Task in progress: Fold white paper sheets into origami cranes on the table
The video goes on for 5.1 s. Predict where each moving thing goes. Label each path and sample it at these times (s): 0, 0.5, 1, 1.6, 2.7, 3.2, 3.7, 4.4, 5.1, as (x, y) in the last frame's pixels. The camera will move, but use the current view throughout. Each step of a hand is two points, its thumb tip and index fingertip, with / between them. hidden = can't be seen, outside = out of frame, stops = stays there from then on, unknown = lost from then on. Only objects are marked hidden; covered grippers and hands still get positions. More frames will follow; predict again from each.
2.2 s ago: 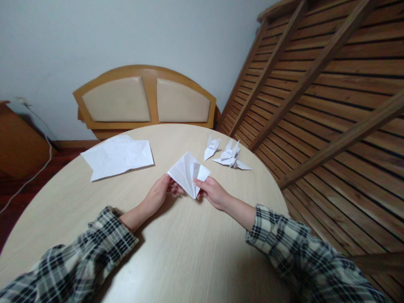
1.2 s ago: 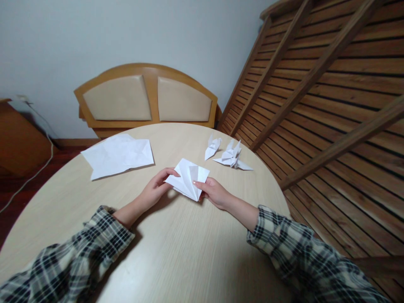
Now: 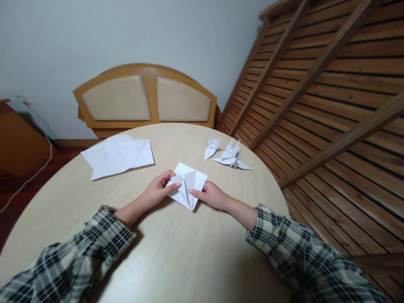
partly folded white origami paper: (187, 185) (186, 185) (186, 186) (187, 183) (187, 179) (187, 179) (187, 178) (189, 175) (191, 174)
left hand: (182, 184)/(176, 184) (182, 184)/(177, 174) (181, 180)/(179, 182) (183, 186)/(179, 178) (187, 184)/(186, 202) (191, 190)/(192, 200) (193, 193)/(193, 200) (193, 198)/(192, 204) (191, 192)/(188, 202)
right hand: (187, 193)/(185, 191) (186, 194)/(184, 191) (186, 197)/(184, 191) (186, 192)/(188, 194) (187, 190)/(187, 196) (187, 189)/(186, 195) (187, 188)/(187, 196) (188, 185)/(190, 193) (189, 182)/(192, 192)

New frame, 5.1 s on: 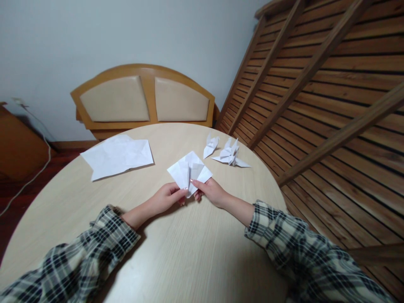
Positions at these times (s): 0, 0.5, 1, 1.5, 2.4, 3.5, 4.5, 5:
partly folded white origami paper: (190, 173) (186, 179) (186, 182) (186, 182) (186, 179) (182, 175) stops
left hand: (191, 190)/(188, 200) (188, 185)/(187, 193) (182, 180)/(183, 188) (180, 176)/(180, 185) (183, 181)/(184, 184) (178, 174)/(181, 179) stops
right hand: (189, 181)/(191, 191) (186, 189)/(187, 194) (185, 192)/(188, 194) (185, 193)/(187, 196) (186, 189)/(188, 194) (196, 178)/(193, 177) (196, 176)/(192, 171) (192, 183)/(191, 175)

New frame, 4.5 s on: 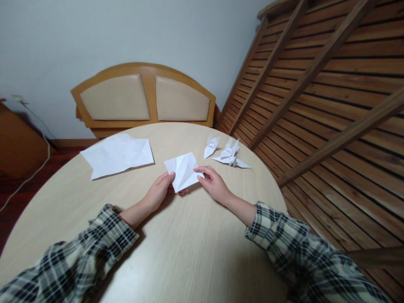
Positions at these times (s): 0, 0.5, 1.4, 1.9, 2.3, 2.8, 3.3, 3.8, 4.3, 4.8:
left hand: (178, 173)/(181, 176) (178, 174)/(180, 177) (179, 176)/(179, 181) (180, 175)/(182, 179) (182, 176)/(183, 179) (189, 187)/(186, 178) (189, 187)/(186, 178) (189, 187)/(186, 178) (190, 190)/(186, 179) (189, 192)/(187, 180)
right hand: (197, 176)/(192, 171) (192, 183)/(191, 175) (193, 181)/(195, 180) (198, 179)/(195, 179) (200, 177)/(192, 176) (200, 176)/(192, 175) (200, 175)/(191, 175) (201, 174)/(193, 173) (203, 172)/(195, 171) (202, 177)/(192, 167)

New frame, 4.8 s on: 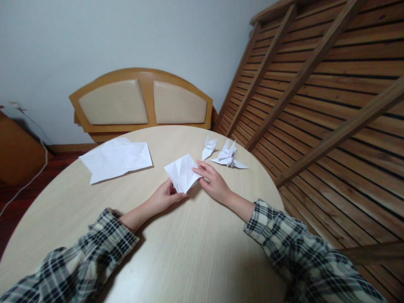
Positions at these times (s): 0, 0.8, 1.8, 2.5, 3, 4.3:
partly folded white origami paper: (183, 173) (183, 187) (186, 190) stops
left hand: (188, 194)/(186, 182) (170, 186)/(178, 178) (177, 184)/(179, 185) (176, 179)/(175, 185) (172, 171)/(174, 184) (182, 182)/(181, 185)
right hand: (201, 178)/(190, 169) (198, 183)/(187, 182) (192, 182)/(196, 188) (195, 181)/(192, 182) stops

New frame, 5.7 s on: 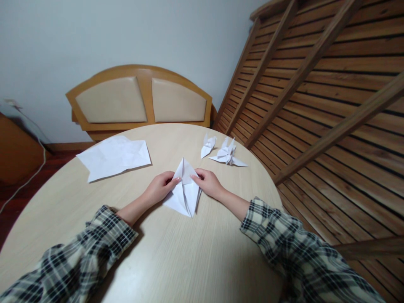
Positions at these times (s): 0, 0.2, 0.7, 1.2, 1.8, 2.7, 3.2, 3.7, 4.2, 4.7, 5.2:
partly folded white origami paper: (184, 189) (184, 189) (185, 186) (180, 187) (180, 185) (180, 187) (180, 187) (181, 189) (183, 191) (183, 192) (184, 198)
left hand: (180, 179)/(177, 185) (179, 178)/(176, 184) (180, 181)/(183, 176) (179, 180)/(175, 182) (176, 177)/(172, 181) (177, 177)/(172, 181) (177, 178)/(171, 183) (178, 178)/(171, 184) (179, 182)/(175, 186) (179, 185)/(178, 183) (179, 178)/(179, 183)
right hand: (191, 176)/(189, 178) (191, 176)/(189, 180) (193, 173)/(194, 179) (191, 175)/(190, 182) (193, 174)/(186, 172) (188, 179)/(187, 184) (187, 180)/(187, 185) (187, 181)/(190, 183) (189, 179)/(191, 182) (187, 180)/(188, 181) (186, 184)/(187, 185)

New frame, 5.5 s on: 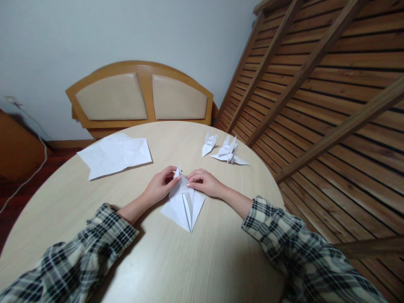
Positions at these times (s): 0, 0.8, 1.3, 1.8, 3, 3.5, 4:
left hand: (180, 178)/(180, 174) (180, 177)/(179, 177) (178, 175)/(177, 177) (174, 171)/(174, 178) (184, 183)/(180, 185) (182, 178)/(178, 187) (178, 173)/(172, 184)

